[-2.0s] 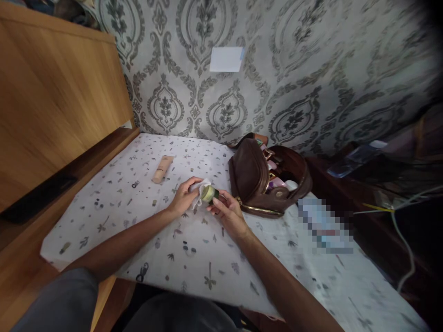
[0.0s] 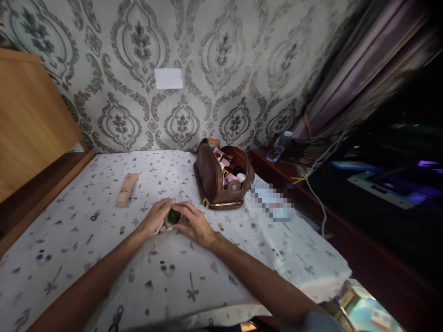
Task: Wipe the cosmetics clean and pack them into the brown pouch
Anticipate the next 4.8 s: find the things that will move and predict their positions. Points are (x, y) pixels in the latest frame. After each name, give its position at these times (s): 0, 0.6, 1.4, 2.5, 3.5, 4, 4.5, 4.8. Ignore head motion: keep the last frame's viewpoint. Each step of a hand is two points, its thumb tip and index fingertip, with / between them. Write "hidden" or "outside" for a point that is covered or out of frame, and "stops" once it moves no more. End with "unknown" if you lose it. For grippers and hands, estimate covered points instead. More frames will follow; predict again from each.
small jar with dark green lid: (172, 217) (177, 215) (175, 210) (187, 199) (185, 212) (174, 218) (178, 210) (176, 214)
white wipe: (163, 224) (170, 207) (169, 210) (175, 205) (180, 210) (163, 226) (169, 222) (166, 224)
left hand: (176, 198)/(173, 210) (176, 204)/(175, 210) (175, 200)/(173, 208) (173, 203)/(178, 190) (181, 214)/(185, 202) (173, 200)/(173, 209) (173, 193)/(180, 209) (175, 195)/(171, 208)
right hand: (173, 226)/(172, 207) (170, 225)/(176, 212) (172, 219)/(176, 203) (182, 206)/(190, 198) (182, 218)/(178, 206) (171, 227)/(173, 210) (174, 217)/(177, 201) (173, 220)/(174, 205)

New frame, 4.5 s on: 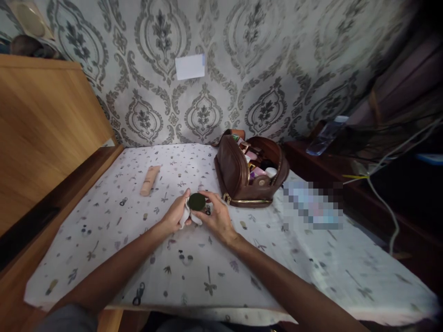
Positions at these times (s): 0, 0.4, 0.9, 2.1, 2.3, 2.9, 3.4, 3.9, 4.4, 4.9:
small jar with dark green lid: (197, 203) (194, 207) (197, 201) (304, 167) (299, 160) (270, 162) (265, 166) (262, 175) (267, 176) (264, 172)
white wipe: (188, 214) (184, 216) (190, 220) (199, 207) stops
brown leather pouch: (250, 172) (250, 172) (250, 172) (263, 174) (264, 173) (263, 168) stops
left hand: (192, 186)/(198, 203) (194, 188)/(190, 201) (199, 195)/(198, 205) (268, 175)/(263, 176) (272, 175)/(261, 176) (262, 172)/(266, 178) (256, 172)/(262, 179) (256, 171)/(262, 178) (254, 172)/(263, 178) (255, 172)/(271, 173)
right hand: (192, 210)/(196, 194) (191, 213)/(193, 198) (193, 211)/(201, 195) (306, 169)/(313, 159) (298, 164)/(306, 151) (274, 165)/(272, 149) (268, 170)/(262, 159) (269, 178)/(263, 172) (272, 175)/(266, 175) (276, 174)/(268, 180)

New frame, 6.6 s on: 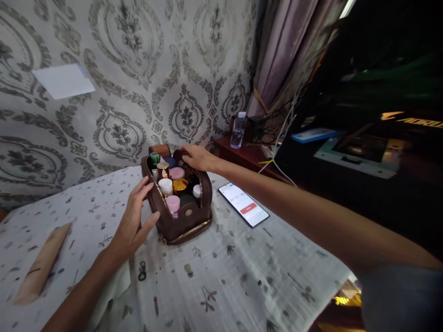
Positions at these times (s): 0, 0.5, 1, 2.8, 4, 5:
white wipe: (115, 286) (115, 286) (115, 286) (73, 269) (82, 252) (67, 268)
beige cosmetic tube: (44, 263) (44, 263) (44, 263) (92, 256) (96, 299) (76, 302)
left hand: (158, 211)/(152, 182) (145, 199)/(145, 181) (147, 197)/(149, 183) (78, 270)/(80, 249) (87, 261)/(99, 244) (70, 265)/(83, 263)

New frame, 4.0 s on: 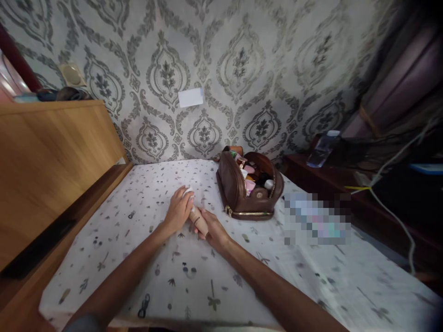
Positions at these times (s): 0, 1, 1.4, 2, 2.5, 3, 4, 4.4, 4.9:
white wipe: (189, 193) (183, 197) (198, 203) (185, 219) (191, 205) (189, 198) (201, 216) (193, 214) (181, 216)
beige cosmetic tube: (197, 218) (196, 210) (209, 244) (204, 250) (204, 242) (204, 240) (209, 231) (195, 226) (184, 221)
left hand: (191, 198)/(194, 194) (185, 195)/(187, 199) (195, 205)/(203, 206) (196, 206)/(184, 216) (190, 196)/(193, 208) (193, 205)/(192, 205) (213, 217)/(209, 209) (205, 222)/(206, 213) (189, 221)/(184, 221)
right hand: (198, 206)/(190, 208) (203, 205)/(203, 201) (197, 207)/(192, 221) (185, 222)/(185, 234) (194, 210)/(191, 220) (197, 206)/(194, 216) (210, 202)/(207, 215) (208, 199)/(205, 198) (199, 212)/(200, 208)

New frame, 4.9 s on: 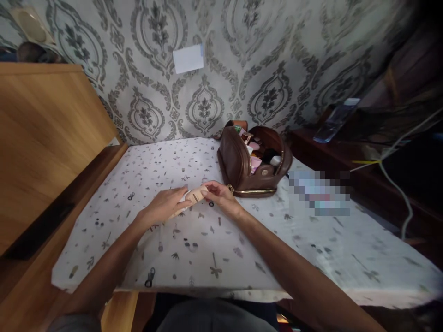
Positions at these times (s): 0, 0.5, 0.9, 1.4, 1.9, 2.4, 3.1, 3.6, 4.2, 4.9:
white wipe: (183, 196) (187, 194) (205, 206) (194, 197) (201, 210) (185, 203) (166, 193) (183, 184) (176, 200) (207, 205)
left hand: (191, 201)/(186, 201) (192, 195)/(190, 190) (204, 207)/(208, 201) (196, 182)/(194, 189) (205, 197)/(201, 199) (196, 206)/(193, 202) (166, 189)/(164, 201) (183, 188)/(184, 188) (175, 200)/(179, 195) (202, 210)/(208, 197)
right hand: (202, 192)/(202, 188) (201, 202)/(206, 197) (206, 208)/(211, 206) (204, 211)/(207, 207) (205, 210)/(209, 207) (204, 212)/(207, 207) (203, 209)/(203, 203) stops

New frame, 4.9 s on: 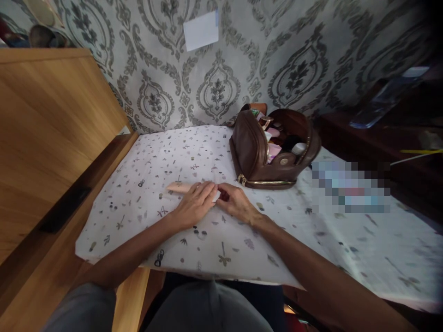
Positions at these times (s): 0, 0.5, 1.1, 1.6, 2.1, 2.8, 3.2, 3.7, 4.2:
white wipe: (215, 195) (187, 188) (174, 186) (204, 185) (188, 182) (189, 181) (194, 184) (213, 194) (176, 182)
left hand: (211, 199)/(217, 186) (188, 194)/(190, 184) (178, 190)/(178, 188) (207, 192)/(208, 179) (191, 188)/(191, 177) (188, 186)/(192, 179) (188, 187)/(194, 184) (205, 200)/(213, 194) (173, 183)/(178, 180)
right hand: (214, 199)/(212, 194) (211, 197)/(211, 193) (212, 197)/(211, 188) (213, 196)/(214, 192) (212, 193)/(211, 188) (213, 195)/(213, 186) (212, 196)/(213, 189) (213, 195)/(212, 186) (214, 192)/(212, 184)

